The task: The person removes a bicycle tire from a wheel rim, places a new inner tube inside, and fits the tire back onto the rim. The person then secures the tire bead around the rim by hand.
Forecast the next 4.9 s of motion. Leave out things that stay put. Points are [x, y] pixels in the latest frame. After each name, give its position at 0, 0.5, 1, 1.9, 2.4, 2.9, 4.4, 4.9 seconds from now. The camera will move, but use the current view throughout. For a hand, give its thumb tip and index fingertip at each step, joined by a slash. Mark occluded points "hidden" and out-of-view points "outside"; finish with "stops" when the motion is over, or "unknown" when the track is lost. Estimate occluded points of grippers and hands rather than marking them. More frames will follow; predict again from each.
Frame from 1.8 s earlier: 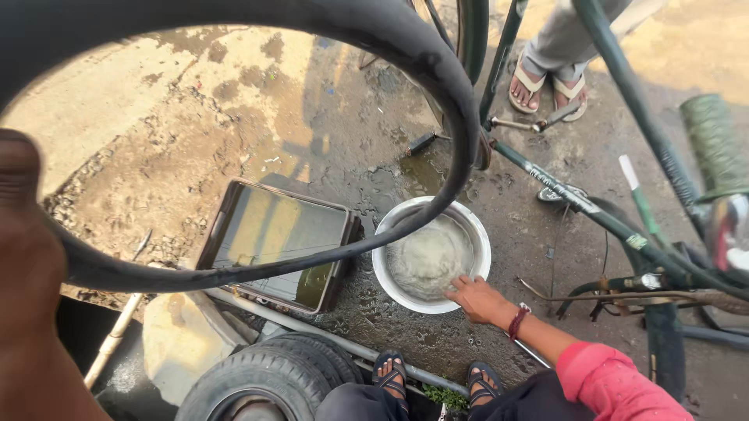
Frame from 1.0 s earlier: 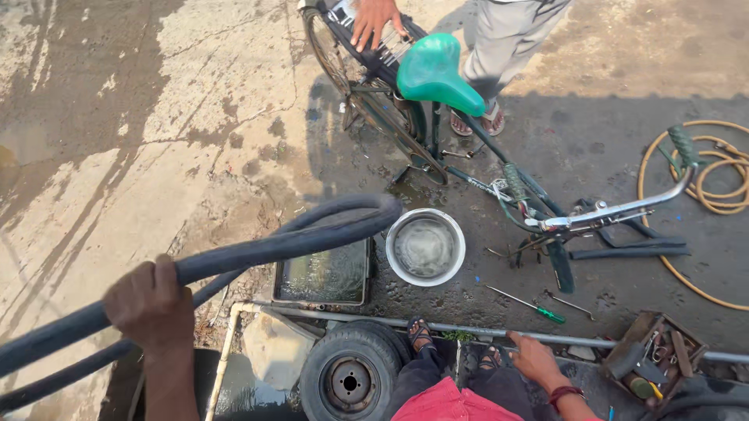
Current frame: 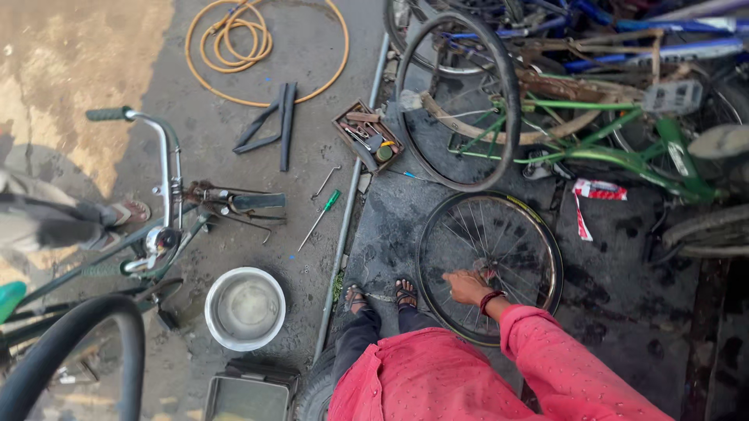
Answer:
black rubber inner tube: [76, 368] [316, 253] [485, 231] [537, 279] [514, 284] [497, 286] [480, 285] [477, 275]
left hand: [249, 323]/[239, 312] [307, 266]/[297, 251] [445, 249]/[442, 230] [568, 248]/[599, 229] [436, 207]/[436, 202] [442, 218]/[437, 217] [435, 230]/[433, 222] [444, 208]/[444, 194]
right hand: [445, 287]/[432, 271] [472, 358]/[478, 340] [504, 410]/[515, 402] [437, 347]/[450, 339] [458, 285]/[473, 273] [431, 300]/[445, 288] [419, 351]/[437, 346] [406, 314]/[419, 316]

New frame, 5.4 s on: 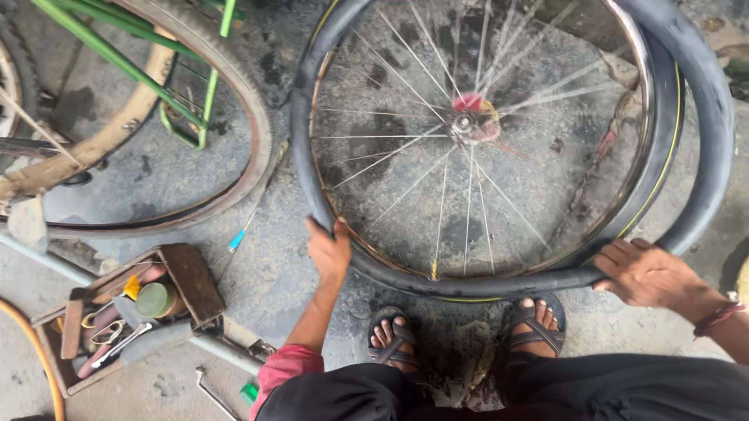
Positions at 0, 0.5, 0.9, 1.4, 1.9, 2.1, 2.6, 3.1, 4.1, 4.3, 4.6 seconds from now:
black rubber inner tube: [510, 131] [493, 141] [474, 144] [477, 145] [491, 144] [487, 139] [494, 143] [493, 151] [496, 140] [495, 141] [494, 132]
left hand: [337, 206]/[302, 200] [320, 177]/[286, 160] [328, 199]/[300, 194] [385, 270]/[371, 253] [408, 266]/[397, 267] stops
right hand: [590, 288]/[591, 263] [519, 325]/[528, 297] [561, 314]/[558, 281] [565, 303]/[562, 272] [538, 287]/[535, 265] [451, 267]/[456, 255] [434, 272]/[429, 264] [434, 274]/[437, 265] [425, 264]/[452, 270] [425, 267]/[449, 276] [426, 266]/[445, 270]

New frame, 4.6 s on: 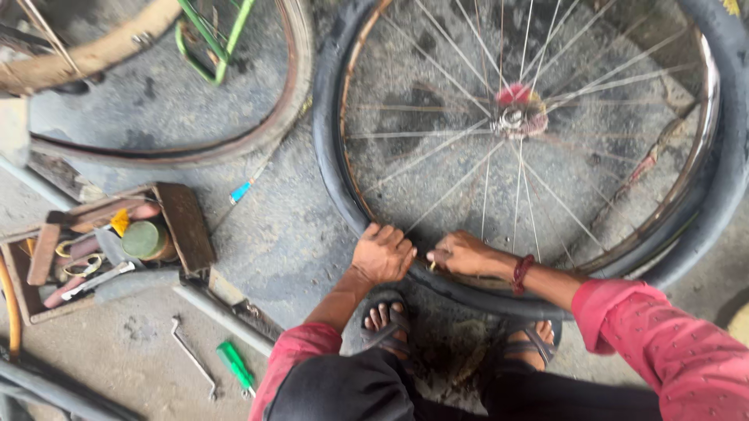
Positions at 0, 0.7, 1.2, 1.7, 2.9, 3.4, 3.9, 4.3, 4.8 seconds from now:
black rubber inner tube: [532, 134] [524, 134] [528, 136] [531, 138] [530, 141] [497, 137] [404, 141] [373, 118] [520, 133]
spoked bicycle wheel with yellow-striped tire: [514, 118] [511, 118] [513, 118] [512, 116] [512, 117] [498, 118] [432, 138] [395, 128] [497, 121]
left hand: [417, 249]/[404, 250] [416, 249]/[404, 249] [415, 250]/[403, 250] [415, 249]/[402, 250] [413, 250]/[402, 249] [405, 245]/[391, 245] [405, 239]/[395, 237] [397, 236]/[389, 233] [404, 250]/[394, 247]
right hand: [429, 255]/[446, 263] [439, 261]/[448, 257] [433, 254]/[447, 255] [435, 256]/[435, 252] [423, 254]/[437, 259] [409, 246]/[427, 252] [407, 246]/[410, 241] [356, 237]/[357, 229] [415, 245]/[416, 248]

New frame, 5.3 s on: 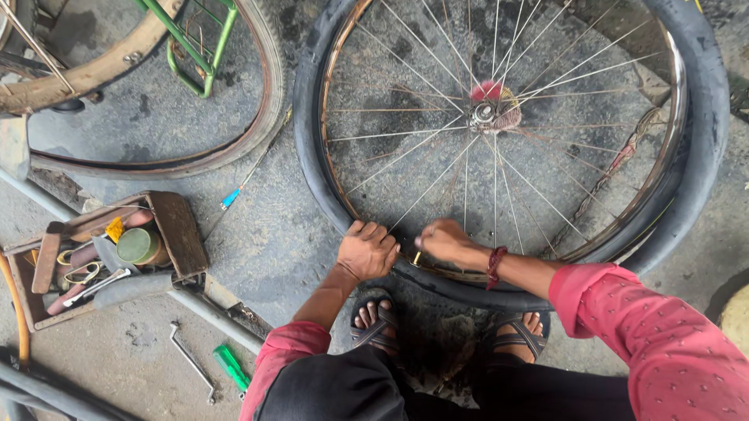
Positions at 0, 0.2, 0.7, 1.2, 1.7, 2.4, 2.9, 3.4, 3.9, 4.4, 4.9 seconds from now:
black rubber inner tube: [510, 129] [512, 127] [484, 131] [491, 127] [505, 120] [508, 127] [502, 127] [496, 125] [490, 130] [490, 145] [477, 148]
spoked bicycle wheel with yellow-striped tire: [486, 113] [486, 112] [479, 113] [486, 111] [489, 112] [482, 113] [489, 112] [490, 109] [482, 117] [475, 126] [467, 132]
small brass valve core: [418, 248] [427, 201] [307, 234] [309, 228] stops
left hand: [399, 247]/[388, 248] [400, 245]/[391, 244] [395, 254]/[411, 247] [405, 267]/[405, 236] [378, 236]/[390, 234] [373, 269]/[396, 247] [392, 270]/[405, 255] [405, 271]/[410, 264] [395, 294]/[418, 273] [437, 302]/[434, 278] [459, 287]/[436, 278]
right hand: [416, 236]/[424, 247] [425, 202]/[432, 213] [304, 230]/[297, 228] [338, 199]/[327, 193] [538, 293]/[509, 266] [475, 290]/[455, 269] [476, 298]/[464, 270] [485, 302]/[479, 276] [490, 303]/[469, 284] [476, 313]/[465, 299] [481, 320]/[466, 298]

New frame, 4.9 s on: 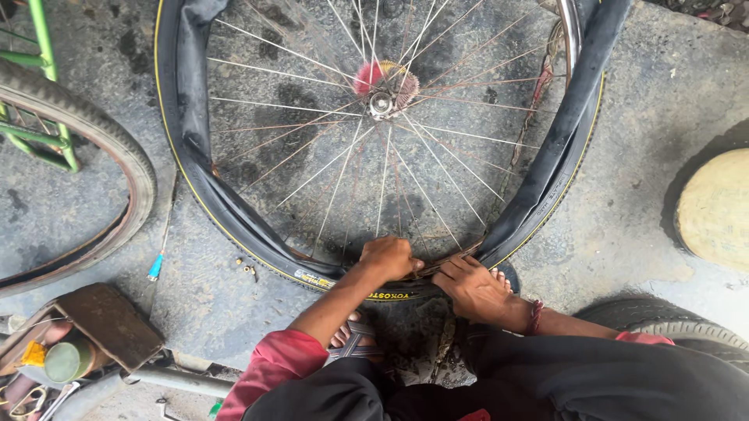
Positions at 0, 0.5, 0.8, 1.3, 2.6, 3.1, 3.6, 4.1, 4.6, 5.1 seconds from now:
black rubber inner tube: [398, 117] [398, 121] [397, 124] [395, 132] [407, 133] [407, 110] [428, 105] [427, 101] [422, 107] [423, 106]
spoked bicycle wheel with yellow-striped tire: [382, 103] [375, 104] [382, 104] [390, 110] [392, 108] [386, 90] [394, 92] [389, 93] stops
small valve lock nut: hidden hidden hidden hidden hidden hidden [247, 267] [392, 261] stops
left hand: [426, 267]/[402, 263] [407, 281]/[393, 269] [405, 284]/[395, 265] [430, 287]/[426, 249] [441, 298]/[429, 269] [230, 264]/[226, 258] [247, 263]/[247, 264] [390, 259]/[391, 255] [392, 260]/[385, 255] [394, 259]/[398, 257]
right hand: [456, 293]/[434, 277] [434, 296]/[411, 279] [442, 299]/[421, 283] [447, 301]/[449, 287] [448, 290]/[449, 260] [423, 298]/[404, 270] [422, 289]/[410, 270] [422, 295]/[412, 274] stops

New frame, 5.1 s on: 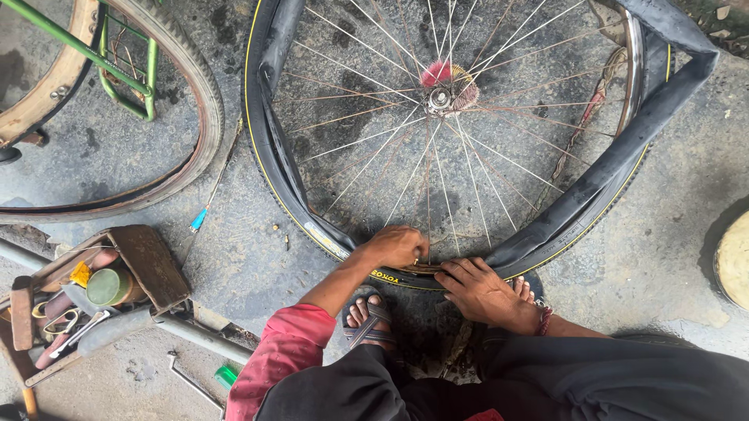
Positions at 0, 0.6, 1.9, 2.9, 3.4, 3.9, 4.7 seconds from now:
black rubber inner tube: [474, 115] [473, 117] [467, 119] [471, 112] [475, 114] [449, 111] [440, 114]
left hand: [420, 258]/[425, 258] [415, 261]/[417, 256] [422, 280]/[434, 257] [424, 285]/[430, 246] [358, 275]/[375, 240] [391, 282]/[401, 245] [386, 283]/[393, 271]
right hand: [448, 297]/[439, 274] [448, 296]/[439, 275] [461, 293]/[449, 287] [453, 292]/[446, 284] [487, 284]/[472, 255] [476, 292]/[454, 262] [465, 293]/[438, 273]

